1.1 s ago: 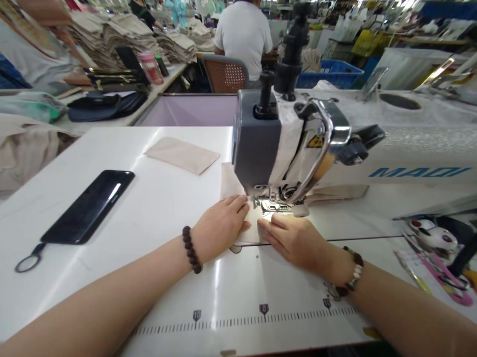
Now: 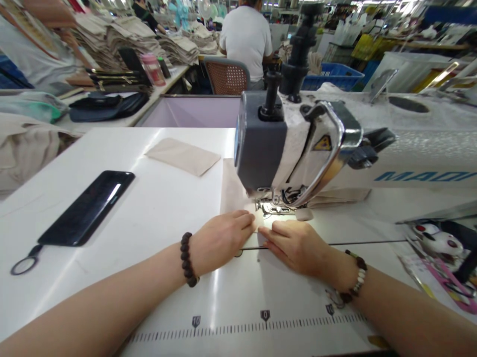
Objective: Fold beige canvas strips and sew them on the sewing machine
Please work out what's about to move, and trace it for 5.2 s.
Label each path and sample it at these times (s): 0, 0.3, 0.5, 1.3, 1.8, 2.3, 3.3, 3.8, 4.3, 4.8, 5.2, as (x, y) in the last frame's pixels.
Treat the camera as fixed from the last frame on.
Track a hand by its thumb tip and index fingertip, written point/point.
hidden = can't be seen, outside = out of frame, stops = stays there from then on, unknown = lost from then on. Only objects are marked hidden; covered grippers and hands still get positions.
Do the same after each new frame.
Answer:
beige canvas strip: (238, 196) (235, 184) (235, 183) (212, 192) (207, 234) (209, 212) (194, 164) (199, 147) stops
beige canvas strip: hidden hidden hidden hidden hidden hidden hidden (296, 199) (306, 196) (359, 250) (303, 319)
beige canvas strip: (183, 156) (183, 156) (183, 156) (165, 160) (156, 163) stops
left hand: (250, 235)/(254, 233) (250, 220)/(258, 218) (249, 216)/(255, 217) (255, 237)/(253, 227) (253, 256)/(260, 257) (247, 230)/(256, 228) (226, 200)/(233, 186) (230, 208)/(239, 198) (230, 209)/(239, 197) (254, 237)/(265, 218) (258, 320)/(265, 331)
right hand: (266, 242)/(262, 235) (264, 231)/(259, 218) (264, 232)/(259, 220) (266, 235)/(261, 227) (270, 260)/(268, 252) (264, 236)/(261, 225) (276, 229)/(271, 220) (313, 196)/(310, 189) (317, 189)/(312, 192) (393, 310)/(359, 294) outside

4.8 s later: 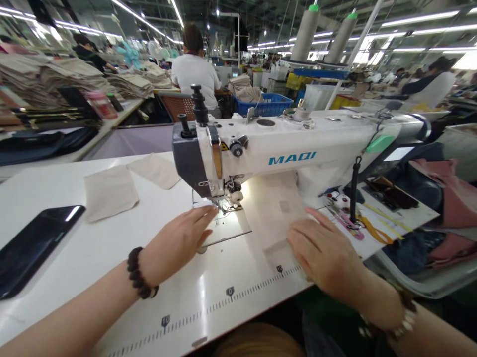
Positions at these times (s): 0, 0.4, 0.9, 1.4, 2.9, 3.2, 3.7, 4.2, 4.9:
beige canvas strip: (276, 213) (252, 278) (208, 261) (211, 254) (210, 253) (210, 253) (206, 251) (209, 252) (213, 249)
left hand: (211, 231)/(219, 214) (216, 289)/(225, 299) (159, 292)/(167, 293) (167, 258)/(166, 254) (162, 258)/(171, 251) (162, 255)/(172, 251) (166, 258)/(171, 251) (168, 258)/(171, 251) (215, 263)/(206, 233)
right hand: (294, 242)/(281, 242) outside/(259, 317) (259, 259)/(253, 236) (248, 244)/(244, 236) (245, 243)/(244, 235) (245, 243)/(244, 235) (248, 239)/(242, 234) (249, 239)/(247, 227) (217, 270)/(213, 240)

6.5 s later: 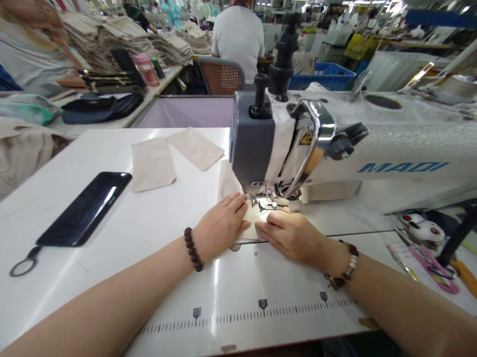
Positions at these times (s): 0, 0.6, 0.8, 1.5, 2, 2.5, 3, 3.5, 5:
beige canvas strip: (238, 201) (238, 196) (237, 199) (232, 180) (232, 179) (202, 218) (203, 230) (204, 209) (222, 237)
left hand: (250, 222)/(250, 207) (251, 223)/(251, 215) (251, 234)/(252, 236) (250, 213)/(252, 212) (249, 212)/(252, 211) (254, 242)/(249, 238) (253, 247)/(257, 249) (246, 226)/(254, 227) (186, 224)/(186, 193)
right hand: (262, 233)/(260, 230) (262, 234)/(262, 231) (262, 240)/(263, 237) (262, 222)/(259, 216) (262, 223)/(259, 216) (265, 234)/(263, 231) (263, 253)/(263, 245) (259, 228)/(257, 220) (266, 224)/(260, 219)

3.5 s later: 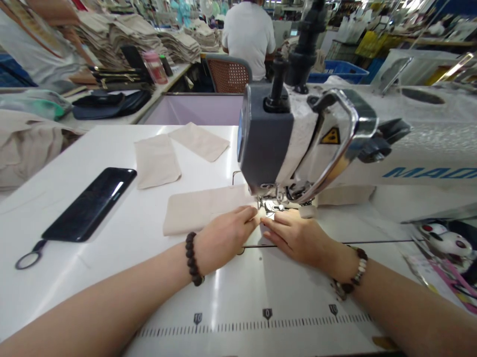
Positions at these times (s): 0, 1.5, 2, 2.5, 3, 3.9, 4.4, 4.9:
beige canvas strip: (209, 209) (226, 239) (243, 206) (241, 199) (242, 196) (240, 194) (237, 179) (236, 178)
left hand: (251, 228)/(259, 230) (190, 224)/(191, 192) (255, 231)/(255, 225) (254, 220)/(256, 215) (254, 218)/(253, 216) (252, 229)/(258, 231) (254, 212)/(256, 214) (254, 211)/(256, 213)
right hand: (266, 231)/(263, 222) (272, 228)/(267, 222) (272, 237)/(268, 234) (270, 232)/(267, 228) (269, 230)/(266, 224) (267, 236)/(264, 228) (266, 225)/(262, 214) (266, 224)/(263, 216)

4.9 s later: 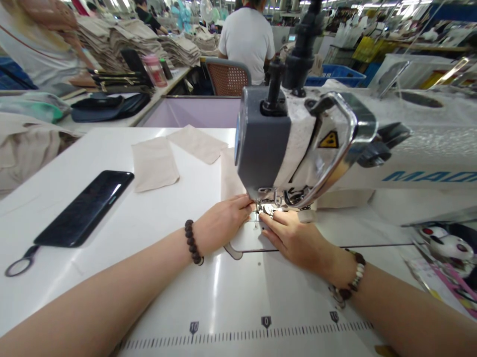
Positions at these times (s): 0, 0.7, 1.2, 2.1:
beige canvas strip: (235, 181) (203, 240) (208, 224) (212, 203)
left hand: (253, 215)/(254, 217) (257, 263)/(260, 265) (248, 242)/(256, 244) (248, 220)/(255, 210)
right hand: (264, 229)/(262, 219) (271, 266)/(270, 257) (266, 248)/(264, 241) (264, 231)/(259, 217)

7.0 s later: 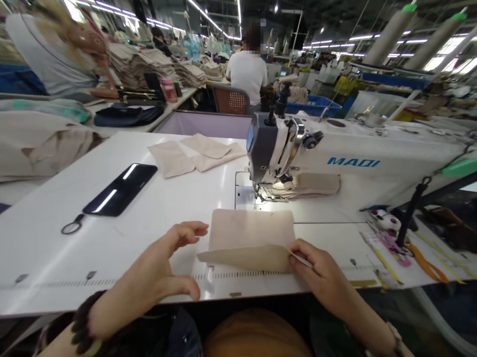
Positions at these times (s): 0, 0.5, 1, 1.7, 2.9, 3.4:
left hand: (205, 272)/(199, 245) (213, 237)/(214, 214) (216, 237)/(224, 230) (215, 231)/(221, 233) (216, 236)/(216, 231) (214, 236)/(214, 233)
right hand: (290, 257)/(287, 264) (295, 252)/(286, 234) (293, 243)/(284, 234) (288, 249)/(283, 237) (287, 237)/(280, 234) (288, 238)/(279, 235)

